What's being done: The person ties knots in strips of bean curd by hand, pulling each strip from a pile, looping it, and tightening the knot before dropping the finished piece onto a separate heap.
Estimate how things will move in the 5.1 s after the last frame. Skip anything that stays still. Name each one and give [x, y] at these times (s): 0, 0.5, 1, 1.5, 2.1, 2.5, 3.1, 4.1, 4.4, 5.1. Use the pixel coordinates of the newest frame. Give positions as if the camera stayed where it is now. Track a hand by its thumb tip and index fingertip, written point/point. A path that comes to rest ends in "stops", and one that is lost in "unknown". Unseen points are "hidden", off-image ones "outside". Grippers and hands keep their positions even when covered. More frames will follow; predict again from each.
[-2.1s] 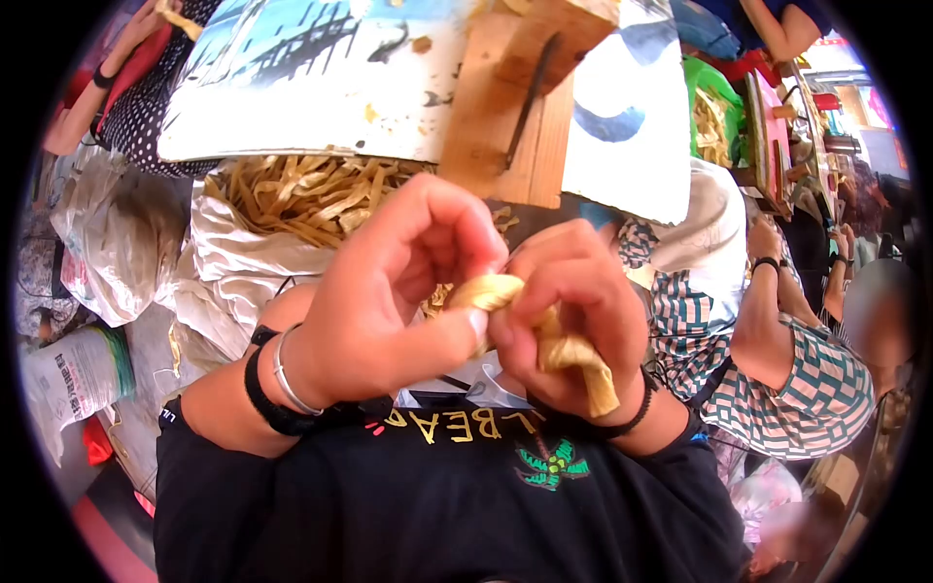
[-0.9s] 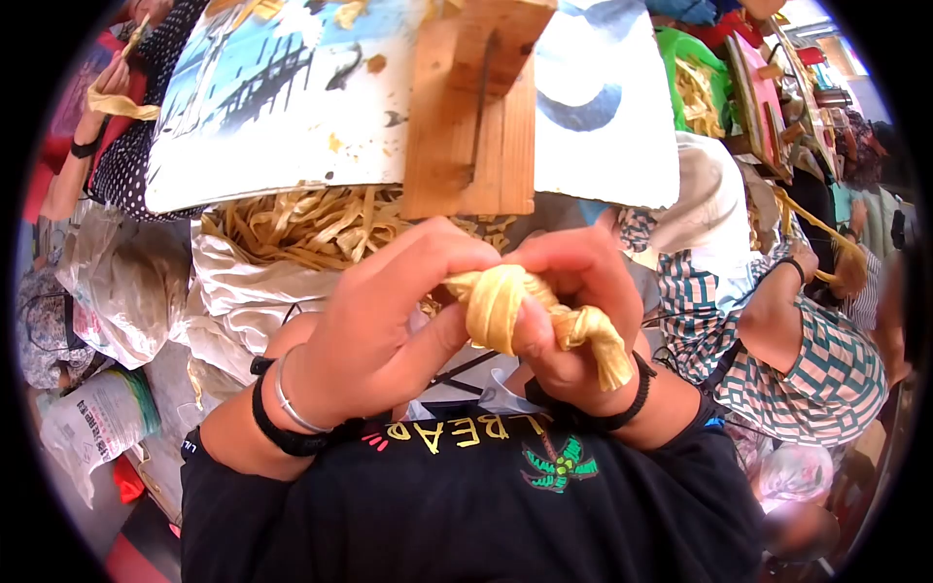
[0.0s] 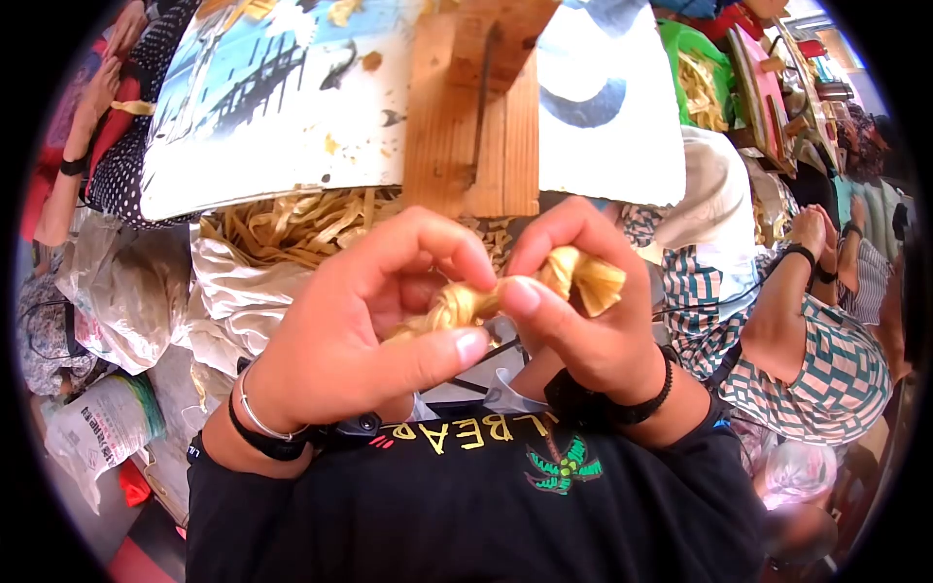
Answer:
short knotted yellow bean curd strip: [493, 296] [478, 197] [459, 131] hidden hidden hidden hidden hidden hidden hidden
long yellow bean curd strip: hidden hidden hidden hidden hidden [246, 450] [408, 405] hidden hidden [492, 447]
left hand: [476, 331]/[477, 273] [429, 212]/[409, 185] [446, 130]/[423, 125] [311, 271]/[295, 276] [352, 232]/[350, 250] unknown
right hand: [509, 285]/[520, 264] [536, 189]/[549, 170] [503, 134]/[518, 135] [767, 233]/[650, 207] [536, 286]/[530, 279] [409, 425]/[393, 411] [832, 375]/[788, 427] unknown

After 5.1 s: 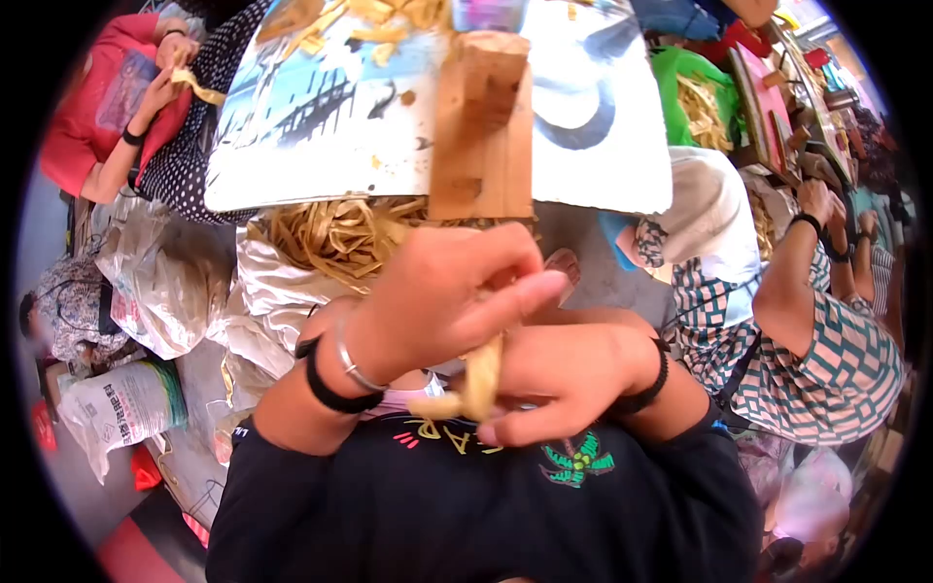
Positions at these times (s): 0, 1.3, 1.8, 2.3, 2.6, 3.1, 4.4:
long yellow bean curd strip: [481, 376] [565, 245] [547, 211] [555, 196] [486, 229] [477, 262] [521, 250]
left hand: [541, 282]/[521, 276] [454, 227]/[471, 194] [471, 245]/[461, 252] [514, 247]/[507, 183] [472, 247]/[480, 203] [456, 256]/[471, 225] [460, 254]/[474, 260]
right hand: [487, 426]/[481, 408] [502, 223]/[515, 198] [603, 173]/[563, 181] [593, 156]/[547, 194] [549, 242]/[560, 228] [504, 271]/[520, 299] [483, 287]/[495, 208]

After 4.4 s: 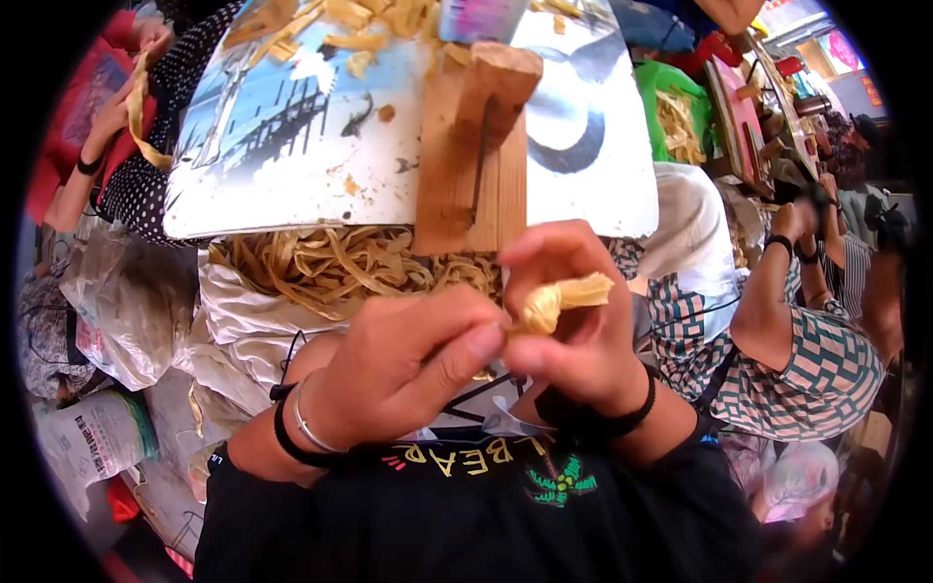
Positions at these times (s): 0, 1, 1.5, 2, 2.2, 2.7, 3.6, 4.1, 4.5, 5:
long yellow bean curd strip: [539, 309] [413, 172] [474, 289] [528, 310] [571, 275] [590, 364] [531, 294] [485, 304] [523, 324] [479, 192]
left hand: [473, 316]/[482, 316] [391, 186]/[409, 179] [426, 226]/[433, 189] [505, 355]/[490, 307] [523, 341]/[526, 327] [478, 309]/[472, 253] [496, 326]/[504, 273] [443, 330]/[438, 306] [486, 344]/[488, 291] [459, 195]/[438, 201]
right hand: [502, 353]/[509, 260] [528, 224]/[537, 195] [671, 218]/[613, 203] [505, 348]/[479, 372] [539, 276]/[500, 286] [493, 330]/[506, 301] [556, 271]/[548, 298] [615, 218]/[601, 293] [514, 363]/[512, 311] [504, 184]/[529, 173]

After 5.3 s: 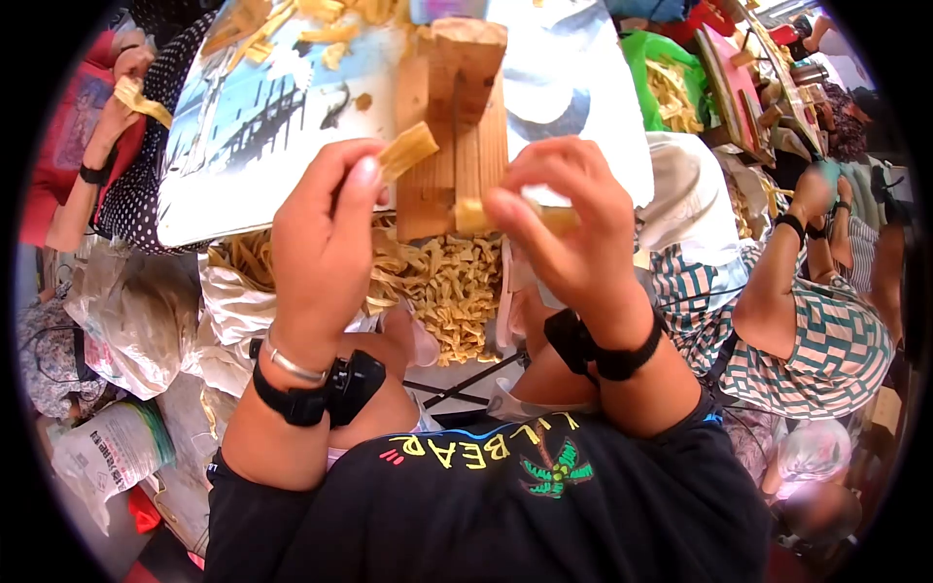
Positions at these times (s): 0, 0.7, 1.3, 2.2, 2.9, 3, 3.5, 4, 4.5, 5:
long yellow bean curd strip: [404, 153] [466, 401] [565, 264] [550, 318] [488, 301] [478, 315] [424, 281] [443, 170] [399, 153] [466, 229]
left hand: [372, 164]/[385, 159] [505, 352]/[485, 262] [446, 319]/[433, 283] [461, 290]/[458, 272] [468, 320]/[474, 282] [463, 329]/[468, 299] [434, 336]/[387, 231] [412, 182]/[397, 175] [373, 167]/[389, 156] [404, 227]/[409, 209]
right hand: [497, 199]/[518, 170] [443, 455]/[437, 427] [510, 290]/[482, 274] [482, 278]/[489, 250] [575, 212]/[531, 282] [585, 190]/[564, 280] [482, 425]/[505, 412] [494, 154]/[504, 146] [494, 215]/[505, 173] [689, 125]/[634, 129]

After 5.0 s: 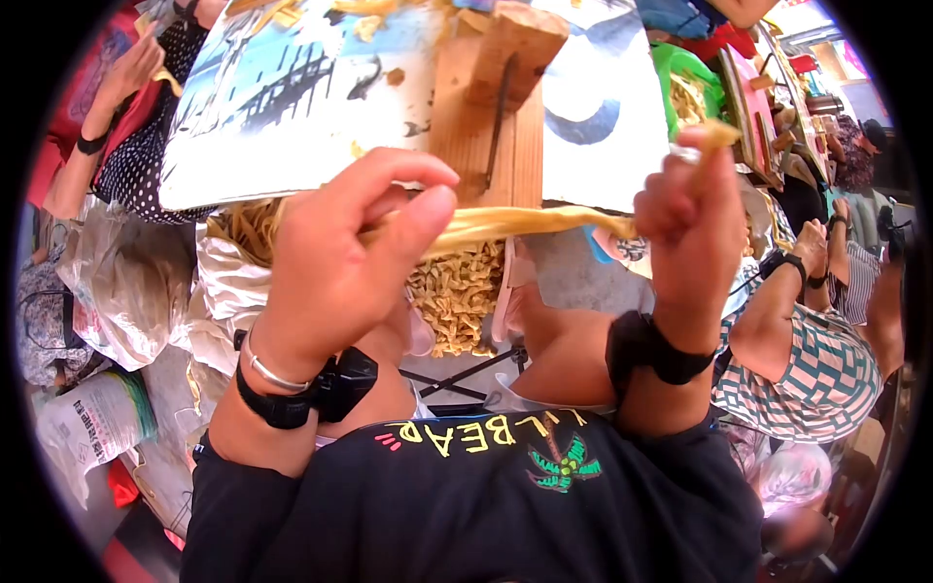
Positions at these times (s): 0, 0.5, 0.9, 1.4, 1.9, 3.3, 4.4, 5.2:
long yellow bean curd strip: [510, 220] [552, 262] [594, 252] [581, 285] [591, 291] [504, 306] [486, 144] [570, 218]
left hand: [456, 210]/[452, 192] [506, 324]/[483, 261] [462, 297]/[466, 258] [487, 287]/[487, 218] [505, 265]/[493, 199] [514, 316]/[510, 299] [454, 147]/[434, 138] [508, 216]/[489, 140]
right hand: [728, 148]/[678, 144] [511, 268]/[463, 308] [540, 256]/[532, 227] [498, 256]/[530, 223] [517, 276]/[566, 241] [644, 212]/[601, 291] [542, 138]/[552, 132] [542, 231]/[499, 205]

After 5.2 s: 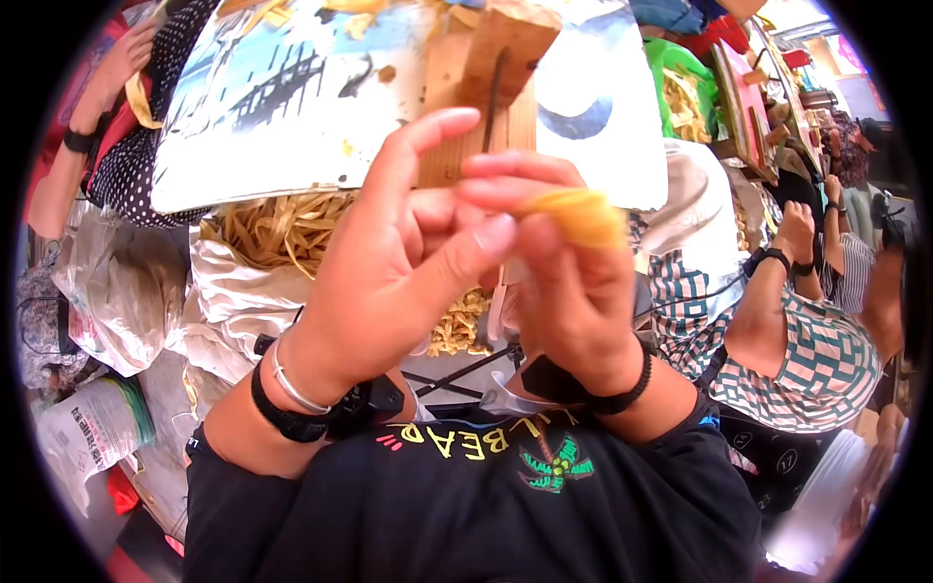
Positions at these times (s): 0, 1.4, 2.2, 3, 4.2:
long yellow bean curd strip: [569, 214] [571, 283] [549, 256] [497, 277] [506, 251]
left hand: [506, 212]/[484, 136] [487, 299]/[492, 211] [481, 295]/[460, 307] [513, 285]/[516, 259] [479, 254]/[467, 235]
right hand: [541, 227]/[496, 202] [508, 302]/[526, 262] [573, 225]/[555, 216] [611, 188]/[599, 258] [498, 269]/[505, 241]

